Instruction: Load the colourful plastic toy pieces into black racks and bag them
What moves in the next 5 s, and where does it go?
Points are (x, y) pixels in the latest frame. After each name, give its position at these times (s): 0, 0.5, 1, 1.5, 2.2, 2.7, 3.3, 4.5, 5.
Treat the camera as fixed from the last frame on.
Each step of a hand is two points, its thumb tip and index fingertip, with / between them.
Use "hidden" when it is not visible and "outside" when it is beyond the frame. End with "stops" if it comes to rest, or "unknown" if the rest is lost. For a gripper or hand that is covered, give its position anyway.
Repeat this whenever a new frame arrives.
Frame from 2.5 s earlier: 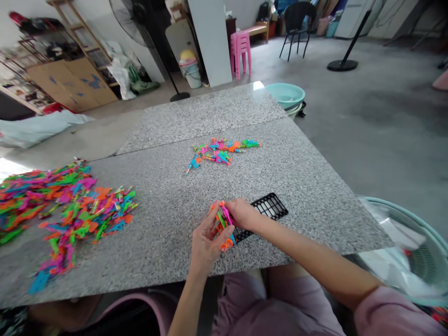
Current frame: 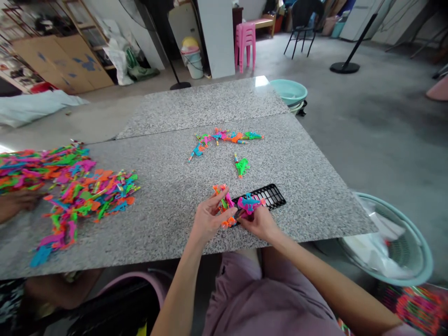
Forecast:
black plastic rack: (253, 203) (254, 205) (252, 202) (254, 201) (254, 201) (250, 203) (248, 195) (252, 197) (248, 199)
pink and blue toy guns: hidden (232, 210) (230, 200) (236, 192) hidden hidden hidden hidden hidden
green toy guns: (242, 166) (242, 166) (239, 167) (244, 165) (234, 199) (232, 194) (228, 182) hidden hidden
green and blue toy guns: (252, 136) (252, 136) (252, 136) (252, 136) (252, 136) (252, 136) (259, 164) (236, 203) (231, 199)
left hand: (236, 211)/(229, 190) (224, 211)/(223, 196) (237, 219)/(236, 205) (234, 219)/(236, 206) (236, 219)/(236, 206) (234, 217)/(236, 205) (231, 216)/(237, 202) (237, 214)/(239, 198) (237, 216)/(238, 203)

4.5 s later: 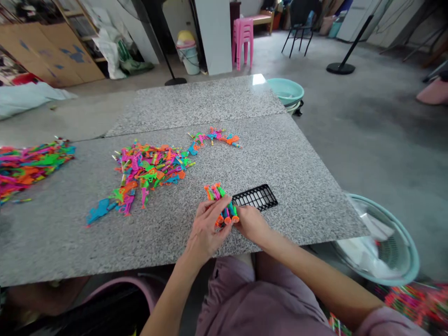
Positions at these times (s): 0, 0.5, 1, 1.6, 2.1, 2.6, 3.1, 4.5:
black plastic rack: (246, 203) (242, 205) (239, 205) (243, 202) (238, 202) (237, 200) (237, 202) (231, 199)
green and blue toy guns: (230, 207) (223, 204) (221, 205) hidden hidden hidden hidden hidden
orange and blue toy guns: (232, 140) (229, 142) (253, 165) (227, 198) (222, 204) (223, 204) (224, 203) hidden
pink and blue toy guns: (218, 136) (218, 136) (218, 136) (218, 136) (218, 136) (218, 141) (252, 196) hidden
left hand: (230, 221)/(233, 204) (230, 222)/(231, 209) (227, 222)/(228, 209) (229, 222)/(229, 208) (227, 223)/(227, 212) (224, 224)/(228, 214) (227, 224)/(230, 208) (225, 218)/(227, 205)
right hand: (237, 222)/(233, 218) (233, 152)/(235, 146) (251, 180)/(249, 178) (227, 204)/(223, 199) (225, 181)/(216, 173) (228, 143)/(225, 144) (243, 207)/(243, 205) (210, 148)/(213, 145)

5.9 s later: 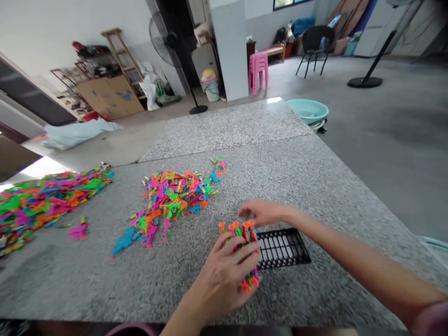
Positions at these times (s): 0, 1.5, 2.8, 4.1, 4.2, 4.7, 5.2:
black plastic rack: (270, 250) (270, 249) (258, 242) (268, 247) (267, 245) (264, 246) (262, 243)
blue and orange toy guns: (216, 175) (268, 245) (252, 247) hidden hidden hidden hidden
green and pink toy guns: (220, 164) (220, 164) (220, 164) (220, 164) (220, 164) (220, 164) (303, 199)
left hand: (259, 275)/(263, 260) (256, 268)/(265, 254) (252, 263)/(259, 242) (258, 269)/(259, 236) (257, 268)/(259, 236) (263, 270)/(253, 233) (257, 260)/(253, 246)
right hand: (248, 222)/(239, 217) (260, 261)/(260, 257) (243, 177)/(237, 168) (261, 273)/(256, 241) (253, 268)/(251, 237) (260, 266)/(248, 237) (321, 213)/(323, 205)

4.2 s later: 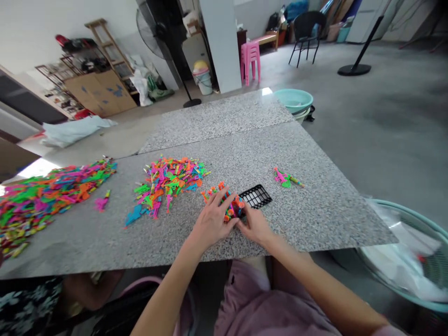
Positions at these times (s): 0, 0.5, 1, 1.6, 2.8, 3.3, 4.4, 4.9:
black plastic rack: (244, 203) (242, 204) (241, 204) (239, 201) hidden (208, 238) (232, 228) (236, 227)
green and pink toy guns: (286, 178) (286, 178) (284, 176) (235, 189) hidden hidden hidden hidden
heap of colourful toy guns: (170, 180) (170, 180) (170, 180) (170, 180) (180, 184) (222, 172) (274, 165) (274, 165)
left hand: (236, 219)/(237, 197) (241, 220)/(234, 196) (236, 213)/(234, 206) (236, 213)/(235, 205) unknown
right hand: (235, 223)/(235, 203) (242, 224)/(233, 204) (293, 184)/(295, 178) (232, 198)/(231, 197) (133, 220)/(129, 203) (177, 191)/(179, 176) (277, 194)/(271, 195) (278, 187)/(273, 189)

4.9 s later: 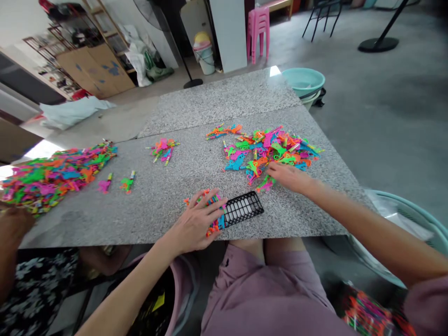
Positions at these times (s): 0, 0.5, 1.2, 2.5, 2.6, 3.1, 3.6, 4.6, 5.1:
green and pink toy guns: (266, 183) (242, 203) (235, 214) (219, 216) (220, 216) (217, 206) stops
green and orange toy guns: (255, 168) (255, 168) (255, 168) (255, 168) (248, 163) (238, 205) (276, 206) (283, 225) (278, 227)
left hand: (223, 231)/(229, 214) (224, 231)/(227, 215) (223, 229)/(223, 211) (220, 231)/(227, 209) (222, 234)/(227, 213) (248, 211)/(249, 220) (268, 214)/(275, 215) (272, 235)/(281, 235) (286, 239)/(284, 225)
right hand: (276, 175)/(271, 176) (235, 220)/(235, 217) (236, 224)/(232, 221) unknown

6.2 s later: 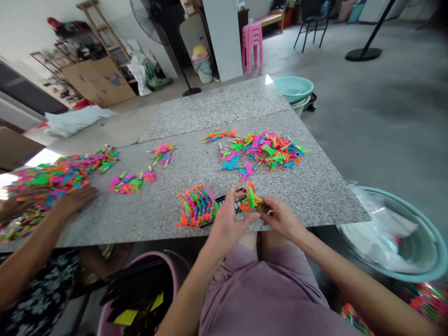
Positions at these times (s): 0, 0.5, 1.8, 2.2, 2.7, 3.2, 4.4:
green and orange toy guns: (251, 199) (216, 192) (209, 201) (206, 203) hidden hidden hidden
pink and blue toy guns: (246, 170) (246, 170) (235, 201) (224, 210) (218, 209) (215, 205) hidden
blue toy guns: (230, 164) (230, 164) (230, 164) (230, 164) (230, 164) (239, 165) (214, 190)
left hand: (253, 211)/(240, 190) (213, 211)/(217, 204) (213, 215)/(219, 202) (214, 213)/(218, 197) (220, 211)/(220, 199) stops
right hand: (255, 211)/(258, 214) (216, 200)/(215, 196) (230, 216)/(226, 215) (224, 217)/(223, 214) (230, 208)/(226, 206) (240, 182)/(239, 177) (227, 177)/(221, 171)

